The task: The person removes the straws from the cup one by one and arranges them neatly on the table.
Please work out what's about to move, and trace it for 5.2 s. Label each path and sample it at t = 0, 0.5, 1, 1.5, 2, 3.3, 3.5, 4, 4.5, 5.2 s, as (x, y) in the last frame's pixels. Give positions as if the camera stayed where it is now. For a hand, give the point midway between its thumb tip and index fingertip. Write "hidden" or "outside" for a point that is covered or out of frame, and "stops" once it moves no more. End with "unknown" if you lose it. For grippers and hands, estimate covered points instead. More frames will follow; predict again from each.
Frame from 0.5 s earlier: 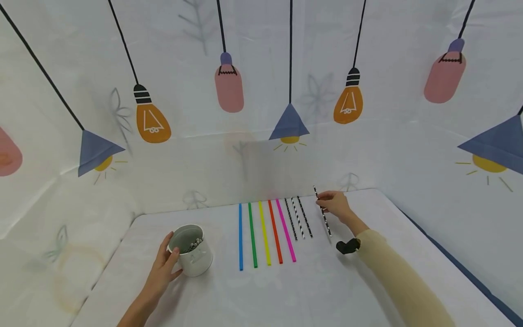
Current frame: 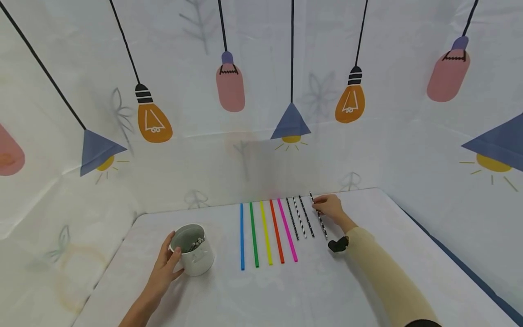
right hand: (315, 205) (313, 207) (312, 208) (311, 208) (311, 209) (263, 208) (244, 217) (211, 237) (199, 249) (204, 249)

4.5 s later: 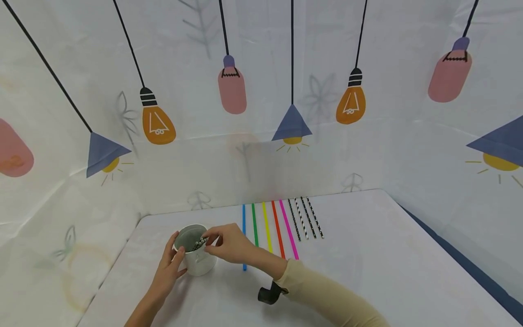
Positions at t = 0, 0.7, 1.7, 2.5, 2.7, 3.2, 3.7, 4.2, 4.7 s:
black straw with small white marks: hidden (206, 243) (260, 242) (321, 241) (323, 238) (327, 224) (330, 215) (330, 218) (325, 216)
right hand: (202, 248) (207, 248) (263, 236) (317, 205) (319, 205) (324, 204) (330, 201) (327, 206) (322, 206)

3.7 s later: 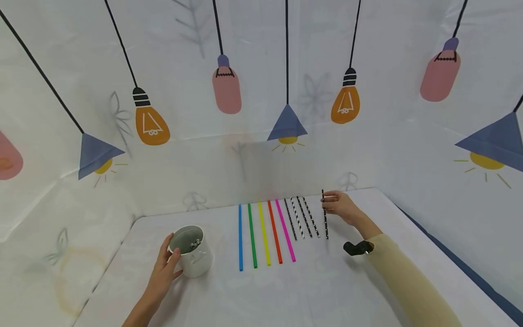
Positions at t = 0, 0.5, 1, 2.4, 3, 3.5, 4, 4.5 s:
black straw with small white marks: (325, 214) (325, 217) (321, 216) (318, 216) (317, 215) stops
right hand: (325, 201) (323, 206) (318, 206) (314, 207) (314, 206) (313, 199) (261, 210) (208, 237)

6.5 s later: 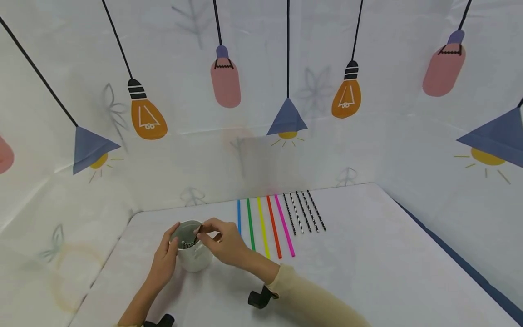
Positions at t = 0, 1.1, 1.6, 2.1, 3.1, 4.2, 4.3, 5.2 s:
plain black straw: (198, 235) (287, 239) (300, 253) (306, 265) (306, 274) stops
right hand: (196, 237) (285, 226) (298, 237) (302, 247) (301, 258) (300, 258) (300, 259) (259, 259)

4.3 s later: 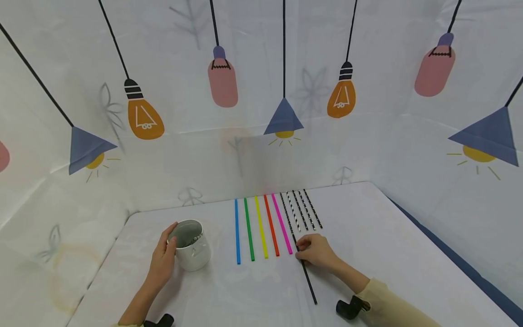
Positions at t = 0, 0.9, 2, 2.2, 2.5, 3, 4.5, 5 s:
black speckled straw: hidden hidden hidden hidden hidden (192, 239) (303, 261) (312, 251)
right hand: (297, 256) (257, 257) (197, 247) (196, 245) (192, 242) (188, 244) (293, 234) (305, 234)

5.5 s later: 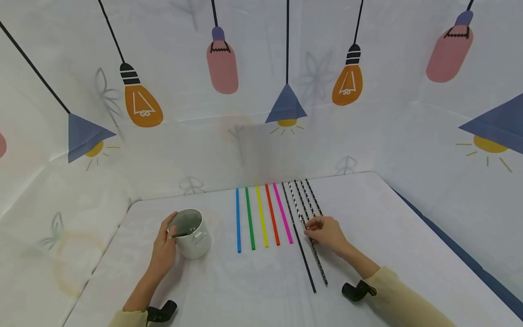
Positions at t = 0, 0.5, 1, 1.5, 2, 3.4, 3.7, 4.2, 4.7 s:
dark patterned straw: hidden hidden hidden hidden hidden hidden hidden (186, 232) (197, 225)
right hand: (307, 234) (308, 238) (307, 239) (307, 240) (306, 239) (194, 229) (191, 230) (181, 236) (190, 233)

